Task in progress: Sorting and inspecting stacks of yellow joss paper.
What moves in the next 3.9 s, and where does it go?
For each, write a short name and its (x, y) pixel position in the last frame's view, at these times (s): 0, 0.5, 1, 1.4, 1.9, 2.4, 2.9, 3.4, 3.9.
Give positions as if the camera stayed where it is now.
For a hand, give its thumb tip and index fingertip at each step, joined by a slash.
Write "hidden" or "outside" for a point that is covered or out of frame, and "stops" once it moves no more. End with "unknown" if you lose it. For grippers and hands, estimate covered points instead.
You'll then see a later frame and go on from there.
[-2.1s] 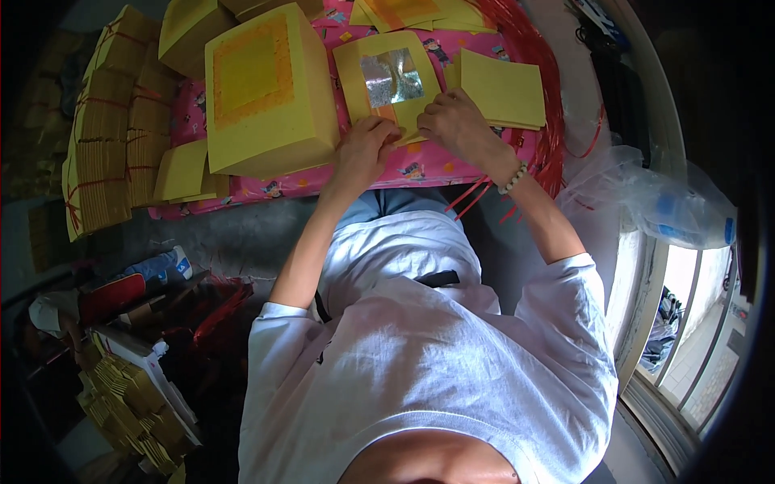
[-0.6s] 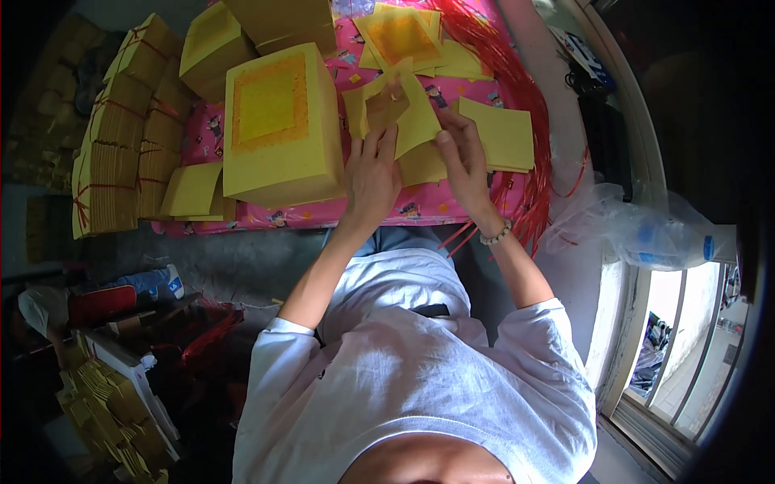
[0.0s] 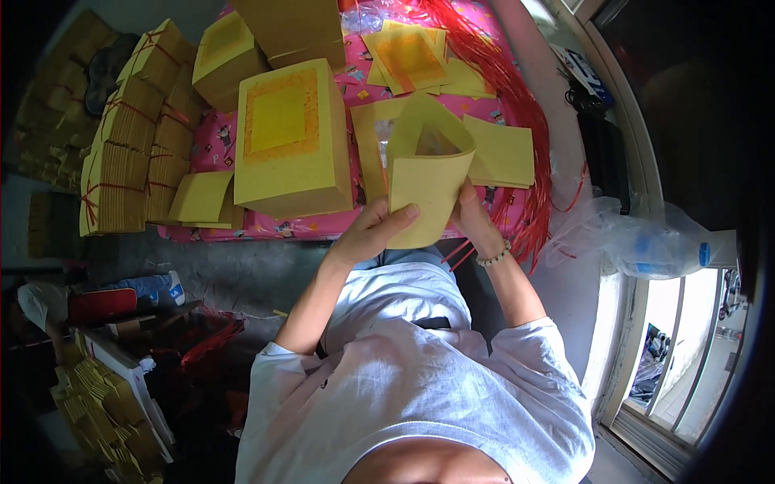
yellow joss paper sheaf with silver foil: (427, 179) (432, 185) (431, 187) (430, 196) (433, 189) (426, 176) (421, 174) (426, 169) (428, 168)
left hand: (413, 213)/(430, 208) (415, 201)/(427, 200) (411, 198)/(398, 181) (413, 196)/(400, 160) (419, 190)/(408, 166) (410, 177)/(401, 159) (408, 174)/(400, 156) (413, 151)/(411, 141) (415, 153)/(409, 137)
right hand: (474, 187)/(434, 151) (429, 206)/(430, 174) (429, 212)/(435, 179) (433, 216)/(435, 189) (446, 199)/(449, 173) (430, 190)/(439, 161) (425, 188)/(432, 160) (433, 159)/(432, 144) (437, 159)/(436, 143)

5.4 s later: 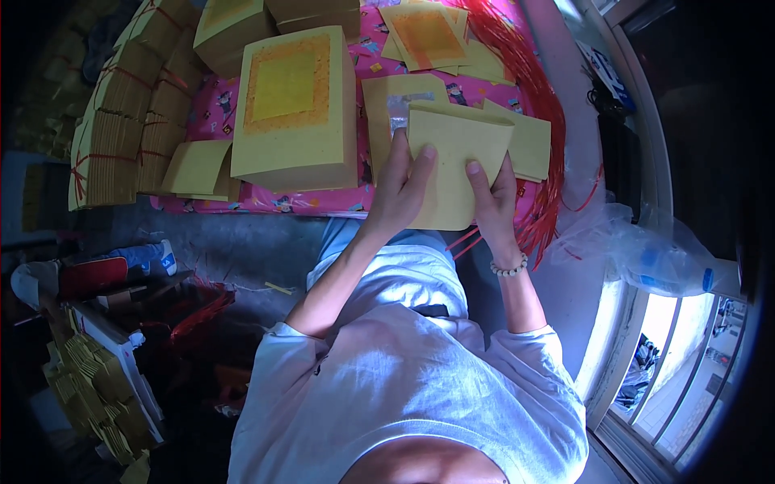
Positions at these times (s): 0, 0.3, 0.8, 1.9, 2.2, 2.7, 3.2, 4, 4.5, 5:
yellow joss paper sheaf with silver foil: (453, 163) (453, 167) (439, 172) (435, 165) (433, 165) (430, 161) (425, 154) (442, 195) (443, 191) (442, 178)
left hand: (431, 151)/(428, 127) (428, 150)/(424, 128) (418, 148)/(421, 130) (417, 141)/(418, 127) (413, 141)/(415, 128) (410, 136)/(411, 131) (400, 136)/(400, 126) (418, 168)/(418, 157) (419, 166)/(421, 153) (420, 149)/(422, 134)
right hand: (473, 161)/(478, 136) (474, 157)/(470, 137) (474, 145)/(463, 142) (462, 160)/(450, 160) (456, 169)/(444, 172) (455, 182)/(442, 185) (456, 196)/(445, 194) (486, 156)/(472, 159) (491, 165)/(473, 167) (474, 187)/(459, 186)

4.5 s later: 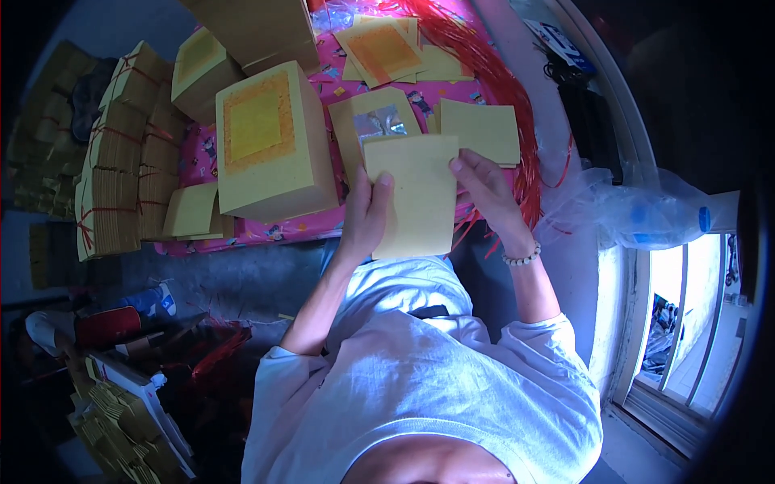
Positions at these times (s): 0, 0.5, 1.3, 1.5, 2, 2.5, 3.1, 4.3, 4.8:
yellow joss paper sheaf with silver foil: (412, 195) (410, 183) (423, 208) (439, 205) (481, 129) (474, 138) stops
left hand: (386, 176)/(388, 163) (385, 160)/(387, 146) (412, 178)/(404, 171) (427, 190)/(420, 172) (448, 110)/(437, 95) (442, 124)/(431, 108) (443, 126)/(434, 106) (393, 180)/(395, 163) (376, 197)/(376, 183)
right hand: (453, 160)/(438, 166) (442, 185)/(431, 188) (460, 195)/(454, 178) (471, 202)/(464, 181) (515, 137)/(511, 136) (506, 145)/(508, 145) (505, 148)/(514, 144) (476, 156)/(475, 143) (413, 186)/(394, 168)

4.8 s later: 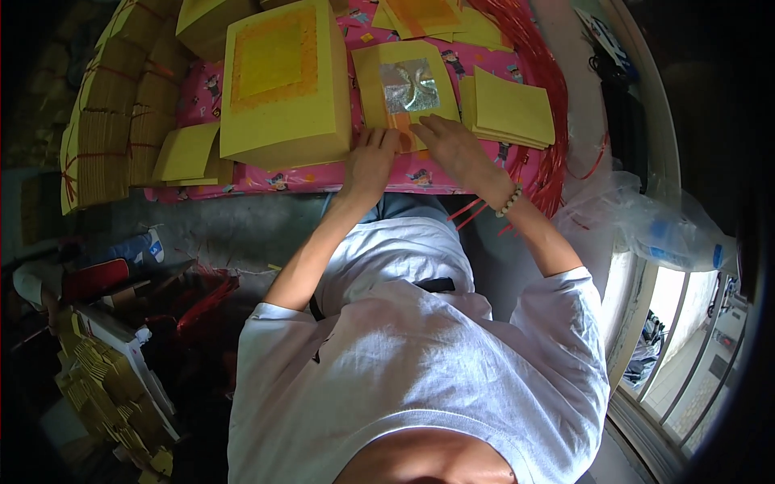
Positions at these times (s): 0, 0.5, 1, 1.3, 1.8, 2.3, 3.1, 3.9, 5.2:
yellow joss paper sheaf with silver foil: (406, 94) (406, 94) (408, 90) (408, 89) (407, 89) (418, 108) (431, 143) (424, 158) (434, 155)
right hand: (436, 148)/(418, 126) (443, 134)/(430, 118) (442, 152)/(437, 137) (443, 150)/(440, 145) (447, 143)/(442, 129) (465, 105)/(440, 112) (482, 155)/(467, 135) (486, 96)/(481, 87) (458, 144)/(456, 140)

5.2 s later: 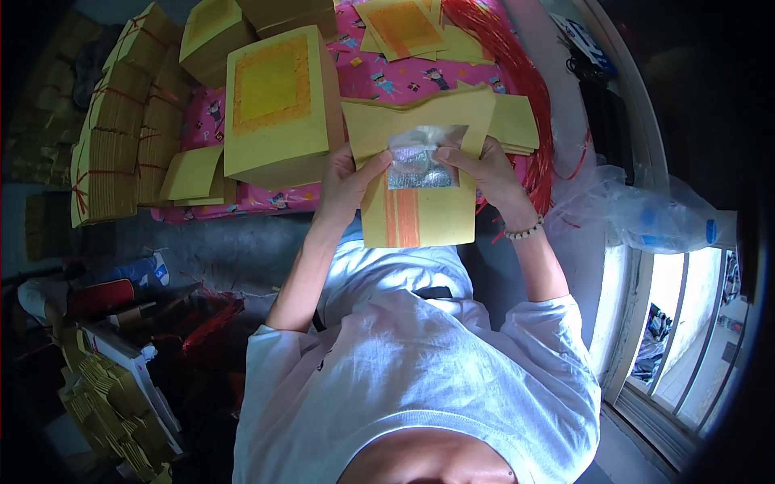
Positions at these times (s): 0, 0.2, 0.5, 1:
yellow joss paper sheaf with silver foil: (419, 167) (421, 179) (425, 197) (426, 199)
left hand: (387, 157)/(388, 149) (386, 166)/(389, 160) (391, 177)/(400, 160) (388, 182)/(398, 163)
right hand: (443, 155)/(441, 152) (449, 158)/(443, 151) (457, 179)/(444, 155) (454, 177)/(445, 164)

